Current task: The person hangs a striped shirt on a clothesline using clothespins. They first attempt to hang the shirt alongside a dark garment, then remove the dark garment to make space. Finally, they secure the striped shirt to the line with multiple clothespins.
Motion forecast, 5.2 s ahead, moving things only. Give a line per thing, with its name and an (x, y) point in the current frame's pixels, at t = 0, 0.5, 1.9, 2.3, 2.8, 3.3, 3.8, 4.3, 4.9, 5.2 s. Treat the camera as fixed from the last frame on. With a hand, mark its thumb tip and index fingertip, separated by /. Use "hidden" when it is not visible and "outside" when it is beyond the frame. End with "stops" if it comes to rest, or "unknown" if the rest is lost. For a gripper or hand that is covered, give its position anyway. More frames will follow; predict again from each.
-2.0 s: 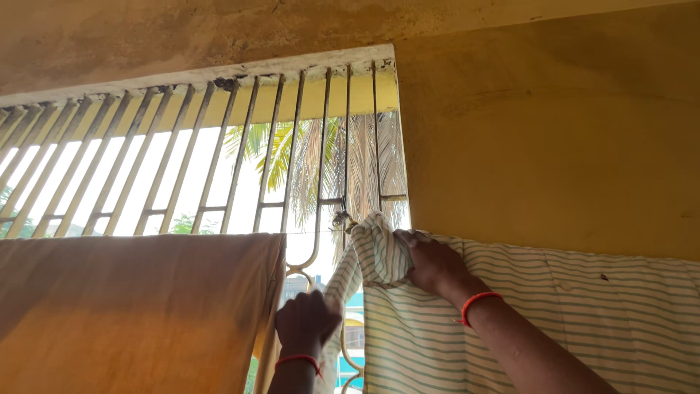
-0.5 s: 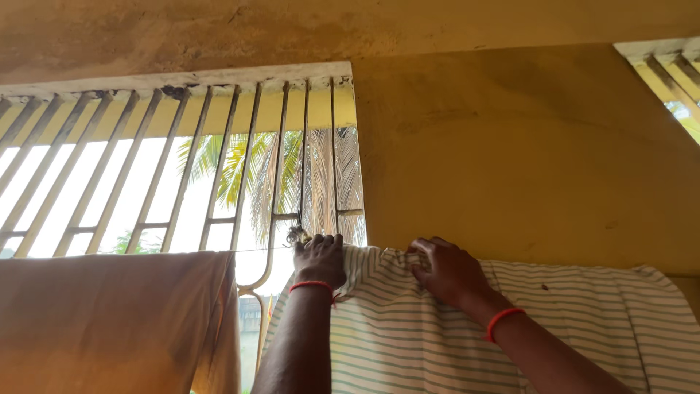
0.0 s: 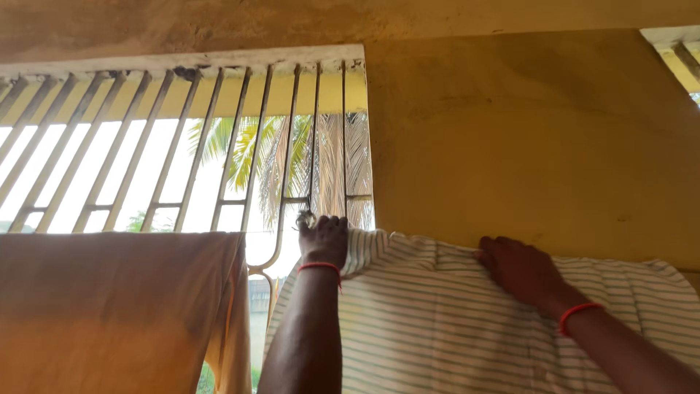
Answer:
white striped shirt: (481, 339) (481, 334) (489, 332) (491, 332) (476, 332) (477, 324) (470, 327) (474, 332) (481, 347) (488, 368)
black clothespin: hidden hidden hidden hidden (385, 233) (382, 230) (363, 223) (361, 242) (358, 235) (361, 216)
left hand: (338, 243)/(342, 227) (344, 242)/(354, 232) (362, 243)/(356, 242) (346, 236)/(338, 240) (345, 236)/(352, 234) (343, 242)/(351, 229) (340, 241)/(349, 232) (349, 238)/(354, 235) (355, 238)/(355, 233) (363, 242)/(355, 224)
right hand: (478, 255)/(486, 258) (493, 246)/(496, 245) (383, 248)/(386, 241) (376, 248)/(395, 259) (395, 230)/(384, 217) (383, 237)/(385, 208) (362, 231)/(365, 208) (363, 232)/(361, 225) (358, 230)/(358, 221) (376, 256)/(376, 215)

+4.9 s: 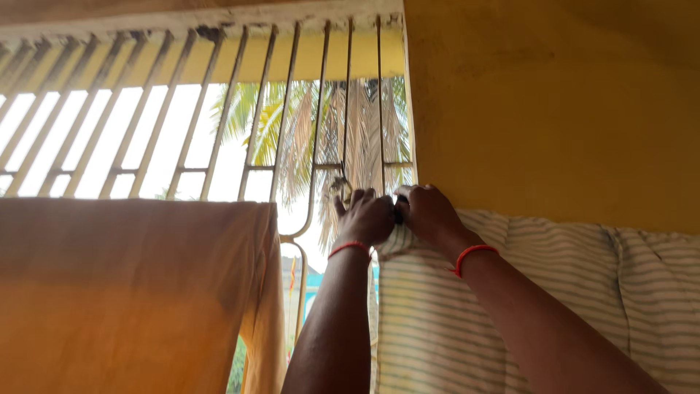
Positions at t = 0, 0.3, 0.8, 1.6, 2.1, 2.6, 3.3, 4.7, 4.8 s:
white striped shirt: (536, 334) (548, 357) outside (583, 393) outside outside outside outside outside
black clothespin: (398, 210) (405, 185) stops
left hand: (394, 213)/(392, 208) (404, 217)/(394, 198) (466, 268)/(438, 211) (557, 248)/(532, 201) (525, 222)/(508, 200) (656, 240)/(606, 205) outside/(665, 203) outside outside
right hand: (397, 205)/(396, 195) (420, 232)/(422, 188) (492, 289)/(482, 233) outside outside outside outside outside outside

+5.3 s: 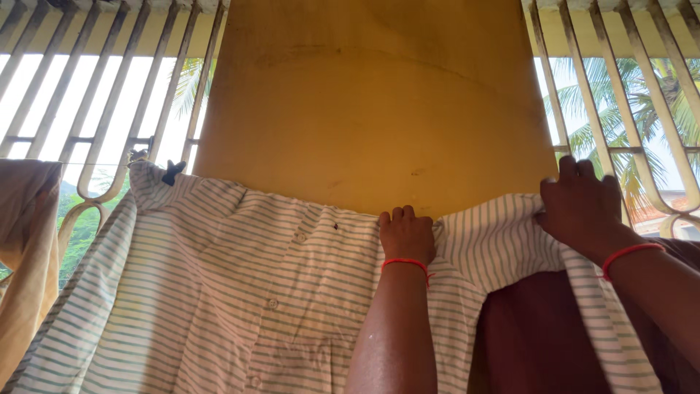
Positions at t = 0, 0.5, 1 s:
left hand: (420, 238)/(423, 235) (437, 232)/(426, 231) (431, 229)/(426, 233)
right hand: (534, 217)/(552, 180) (549, 208)/(545, 218) (452, 189)/(455, 136)

